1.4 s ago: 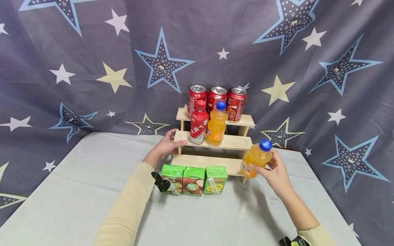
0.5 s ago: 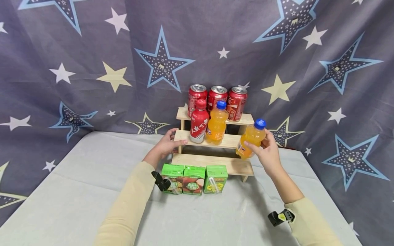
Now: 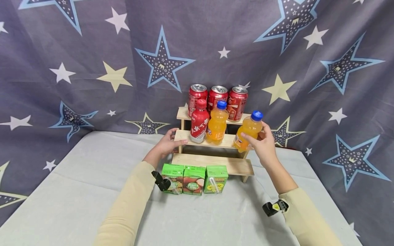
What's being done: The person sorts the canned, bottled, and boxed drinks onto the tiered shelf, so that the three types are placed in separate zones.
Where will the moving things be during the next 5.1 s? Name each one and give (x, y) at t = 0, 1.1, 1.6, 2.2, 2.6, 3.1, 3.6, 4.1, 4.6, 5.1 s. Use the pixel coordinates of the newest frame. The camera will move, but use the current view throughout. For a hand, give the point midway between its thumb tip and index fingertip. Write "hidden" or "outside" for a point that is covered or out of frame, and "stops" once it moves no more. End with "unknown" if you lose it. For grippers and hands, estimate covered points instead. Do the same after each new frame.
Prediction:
orange soda bottle with blue cap: (249, 132) (240, 125) (237, 124) stops
right hand: (245, 126) (238, 119) (236, 118) (233, 121) (234, 121) (234, 121) (239, 129) (240, 141) (233, 156) (222, 169)

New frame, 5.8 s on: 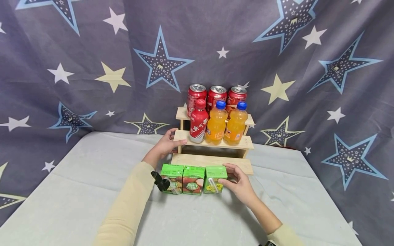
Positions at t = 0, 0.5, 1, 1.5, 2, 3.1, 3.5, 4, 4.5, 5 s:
green drink carton with yellow flowers: (215, 180) (216, 181) (223, 176) (224, 166) (217, 158) (198, 153) (195, 152) stops
right hand: (217, 171) (219, 173) (226, 168) (227, 158) (221, 149) (201, 146) (197, 144) (196, 142) (197, 142) (202, 148)

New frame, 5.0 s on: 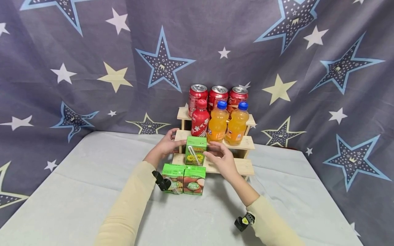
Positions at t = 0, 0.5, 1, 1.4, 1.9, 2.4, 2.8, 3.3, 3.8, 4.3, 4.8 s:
green juice carton with red apples: (194, 180) (194, 180) (194, 180) (194, 181) (194, 181) (196, 180) (202, 179) (212, 171) (221, 162) (223, 156) (220, 153)
right hand: (203, 147) (205, 158) (199, 170) (197, 173) (196, 172) (199, 172) (204, 170) (215, 162) (226, 153) (227, 147) (223, 143)

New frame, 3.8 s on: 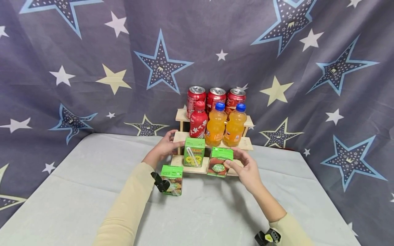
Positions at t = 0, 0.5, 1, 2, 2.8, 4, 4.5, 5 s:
green juice carton with red apples: (220, 163) (221, 157) (219, 154) stops
right hand: (224, 154) (225, 148) (221, 144) (221, 145) (223, 154) (187, 172) (178, 173) (175, 173)

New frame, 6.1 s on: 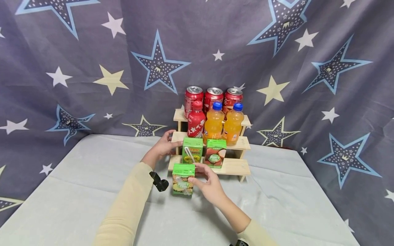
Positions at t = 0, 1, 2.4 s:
green juice carton with yellowish fruit: (183, 180) (209, 175) (242, 160)
right hand: (187, 170) (213, 167) (247, 152)

